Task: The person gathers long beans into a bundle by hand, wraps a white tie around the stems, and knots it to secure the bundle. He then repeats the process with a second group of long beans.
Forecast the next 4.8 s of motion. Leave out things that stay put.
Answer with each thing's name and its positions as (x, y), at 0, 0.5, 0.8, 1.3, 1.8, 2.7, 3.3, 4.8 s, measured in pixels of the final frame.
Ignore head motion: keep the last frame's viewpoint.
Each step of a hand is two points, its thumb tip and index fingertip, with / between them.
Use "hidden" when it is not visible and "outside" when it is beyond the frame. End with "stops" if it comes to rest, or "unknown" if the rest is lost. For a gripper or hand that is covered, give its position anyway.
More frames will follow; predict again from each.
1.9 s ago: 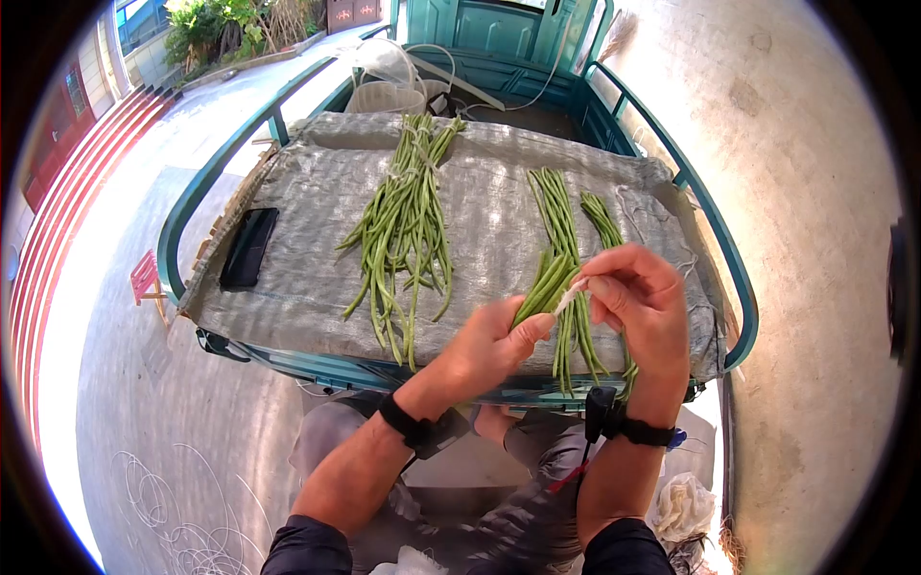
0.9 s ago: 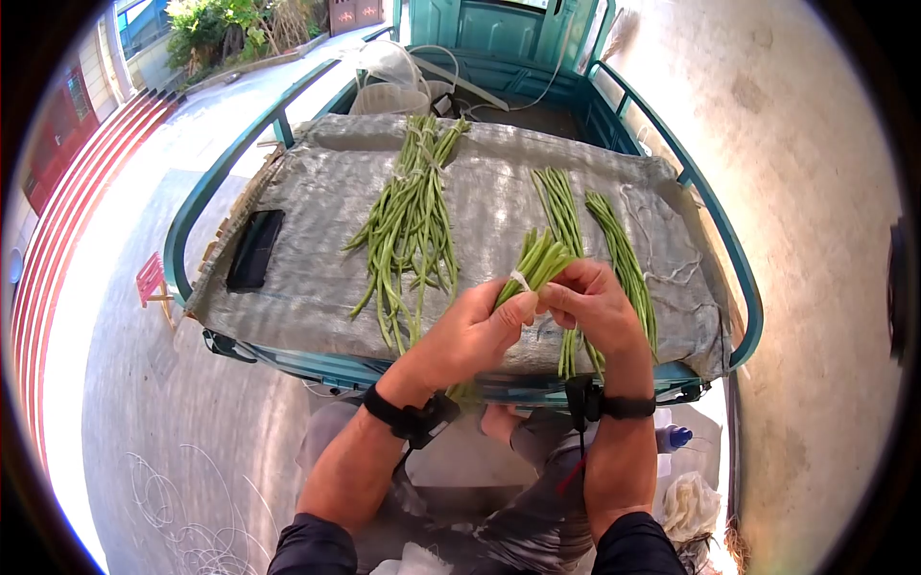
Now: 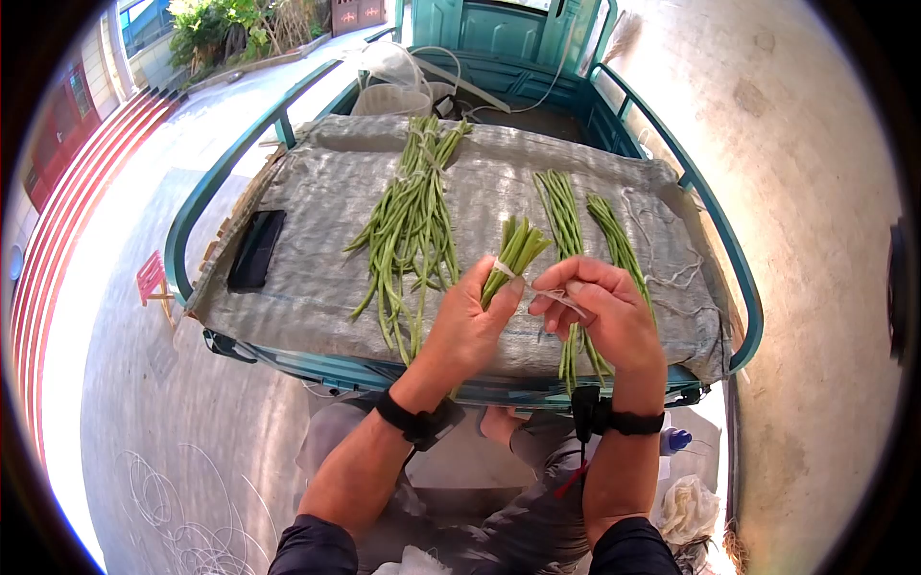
bundle of long green beans: (494, 287) (495, 290) (495, 291) (496, 286) (521, 303) (511, 264) (500, 313) (503, 316)
white tie strip: (530, 286) (531, 284) (527, 277) (535, 275) (538, 291) (485, 261) (486, 263) (496, 270)
left hand: (520, 284)/(519, 282) (521, 283)/(516, 284) (521, 285)/(514, 287) (522, 282)/(522, 293) (536, 309)/(516, 297) (509, 265)/(531, 295) (502, 259)/(536, 269) (503, 266)/(543, 267)
right hand: (571, 290)/(544, 284) (551, 299)/(541, 280) (547, 289)/(541, 277) (569, 282)/(562, 273) (545, 305)/(544, 298) (567, 286)/(564, 268) (520, 295)/(528, 291) (551, 276)/(554, 263)

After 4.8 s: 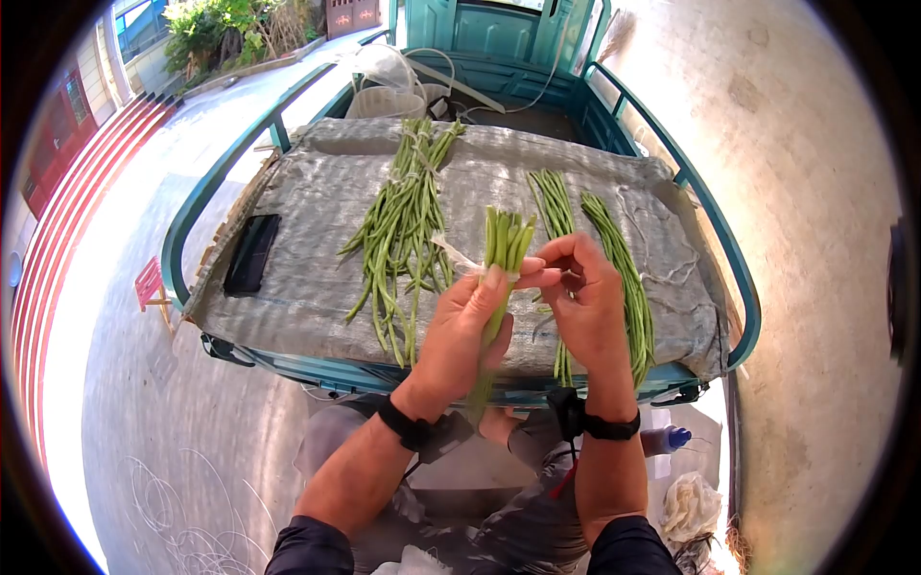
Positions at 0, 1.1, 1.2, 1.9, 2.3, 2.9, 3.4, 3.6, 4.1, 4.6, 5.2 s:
bundle of long green beans: (494, 316) (494, 282) (493, 282) (518, 292) (516, 286) (499, 313) (487, 322) stops
white tie strip: (486, 270) (493, 257) (494, 257) (512, 272) (515, 272) (495, 261) (489, 261) (489, 259) (488, 265) (494, 258) (501, 264)
left hand: (492, 266)/(533, 266) (500, 280)/(492, 241) (499, 279)/(492, 240) (516, 296)/(503, 262) (511, 288)/(505, 263) (495, 275)/(498, 258) (482, 267)/(466, 229) (482, 267)/(457, 227) (479, 268)/(466, 244) (486, 266)/(485, 228) (484, 264)/(479, 236)
right hand: (543, 276)/(545, 262) (499, 267)/(517, 270) (502, 266)/(517, 270) (519, 273)/(530, 278) (519, 276)/(523, 272) (504, 268)/(508, 263) (497, 268)/(502, 262) stops

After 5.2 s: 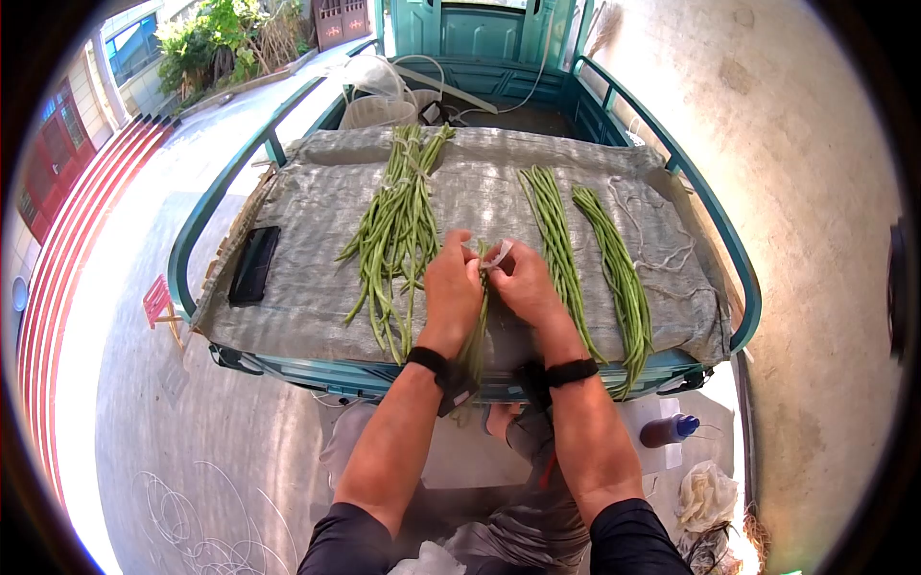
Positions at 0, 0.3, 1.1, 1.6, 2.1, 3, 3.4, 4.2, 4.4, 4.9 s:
right hand: (487, 269)/(492, 260) (489, 264)/(492, 259) (488, 255)/(491, 253) (484, 248)/(487, 247) (493, 247)/(499, 244) (488, 260)/(488, 251) (485, 264)/(489, 260) stops

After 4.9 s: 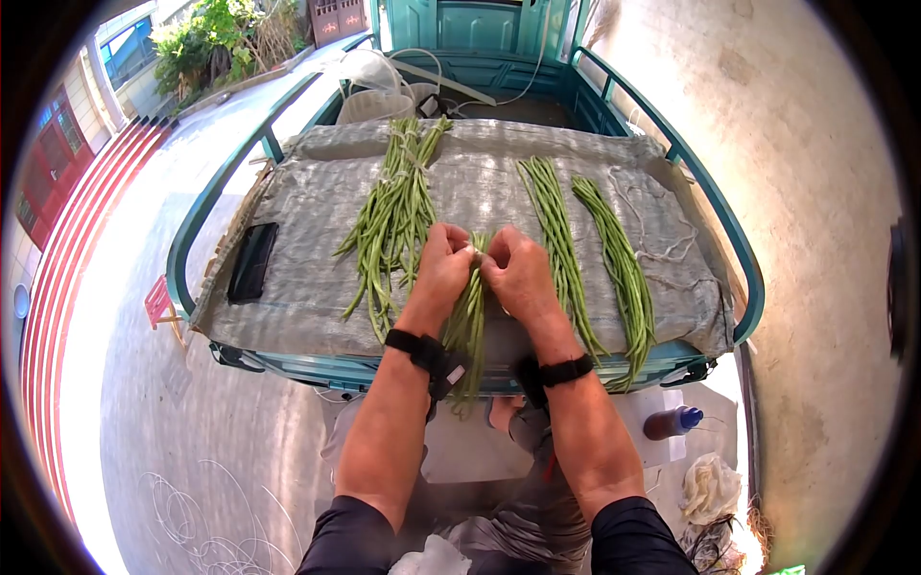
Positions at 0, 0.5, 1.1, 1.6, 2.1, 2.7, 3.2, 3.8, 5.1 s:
bundle of long green beans: (469, 316) (470, 316) (472, 316) (473, 316) (473, 319) (473, 322) (472, 304) (457, 291) (496, 258)
white tie strip: (476, 252) (476, 252) (478, 254) (479, 260) (478, 262) (480, 263) (474, 244) (461, 236) (515, 188)
left hand: (471, 248)/(464, 236) (472, 247)/(463, 235) (474, 250)/(462, 235) (464, 247)/(447, 234) (457, 250)/(442, 237) (480, 283)/(445, 247) (481, 271)/(444, 241) (469, 269)/(429, 236) (496, 273)/(526, 275)
right hand: (488, 259)/(498, 257) (484, 260)/(492, 258) (483, 261)/(496, 260) (494, 266)/(502, 265) (496, 272)/(504, 270) (508, 259)/(511, 249) (508, 254)/(504, 242) (441, 313)/(434, 290) (539, 215)/(504, 209)

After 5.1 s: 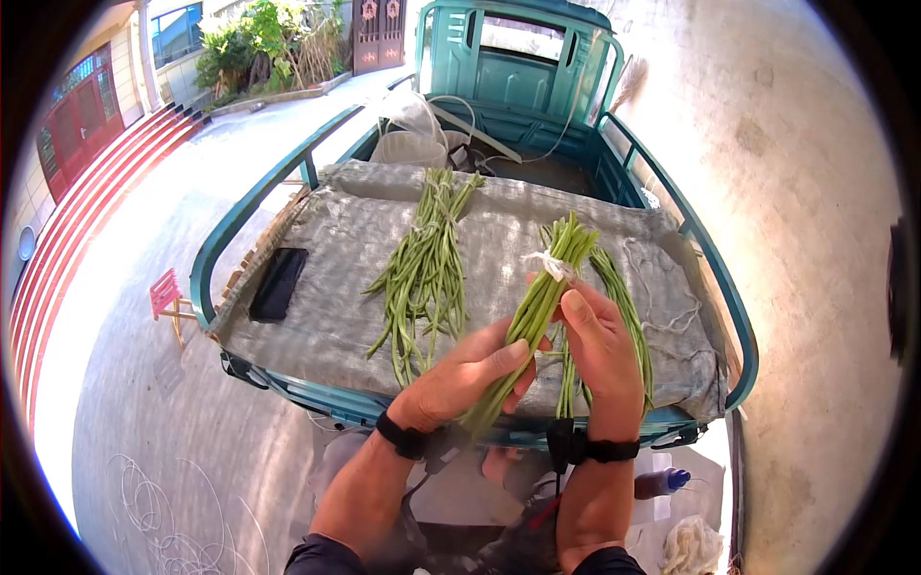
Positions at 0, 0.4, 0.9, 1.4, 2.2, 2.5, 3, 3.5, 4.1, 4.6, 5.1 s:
bundle of long green beans: (530, 325) (529, 346) (527, 380) (515, 377) (537, 353) (537, 365) (526, 407) (519, 392) (526, 362) (534, 375) (555, 371)
white tie strip: (554, 266) (557, 300) (563, 342) (557, 327) (568, 295) (574, 308) (585, 351) (568, 343) (558, 316) (571, 310) (592, 303)
left hand: (532, 339)/(552, 342) (538, 375)/(550, 343) (487, 356)/(534, 324) (486, 332)/(544, 346) (556, 378)/(553, 351) (553, 395)/(563, 373) (442, 295)/(534, 343) (459, 308)/(544, 359) (537, 380)/(560, 316) (536, 438)/(542, 413) (542, 446)/(546, 427)
right hand: (571, 292)/(539, 280) (545, 318)/(536, 299) (550, 359)/(550, 314) (535, 345)/(547, 313) (543, 331)/(557, 295) (553, 340)/(551, 305) (573, 382)/(553, 340) (542, 365)/(541, 333) (529, 342)/(536, 318) (540, 360)/(550, 307) (562, 339)/(571, 310)

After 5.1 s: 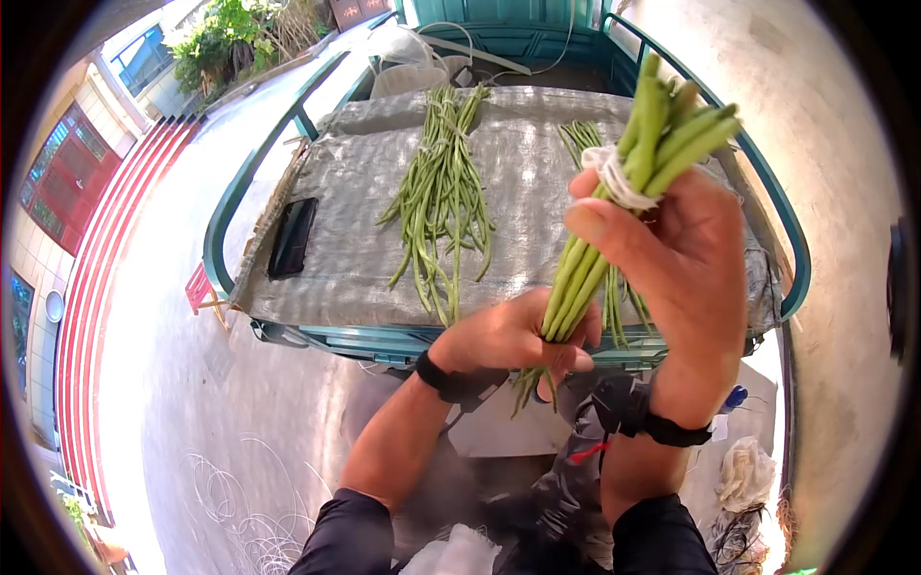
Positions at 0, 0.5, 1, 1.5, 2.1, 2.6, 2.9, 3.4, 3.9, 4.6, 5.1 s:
bundle of long green beans: (586, 266) (621, 249) (628, 260) (620, 260) (582, 266) (546, 262) (535, 287) (537, 293) stops
white tie strip: (616, 177) (658, 168) (670, 162) (661, 158) (598, 173) (548, 170) (522, 206) (524, 208) (535, 206) stops
white tie strip: hidden hidden (750, 251) (750, 251) (750, 251) (750, 251) (750, 251) (750, 251) (750, 251) (729, 255) (765, 231)
left hand: (585, 363)/(588, 340) (586, 295)/(607, 313) (589, 320)/(605, 350) (590, 328)/(589, 365) (574, 321)/(578, 354) (554, 311)/(561, 333) (549, 313)/(557, 335) stops
right hand: (579, 213)/(585, 177) (644, 183)/(636, 182) (663, 162)/(645, 186) (654, 155)/(637, 182) (590, 165)/(587, 193) (544, 172)/(538, 188) (573, 193)/(573, 192) (618, 186)/(616, 184) (618, 201)/(619, 202) (730, 256)/(729, 254) (774, 239)/(776, 245)

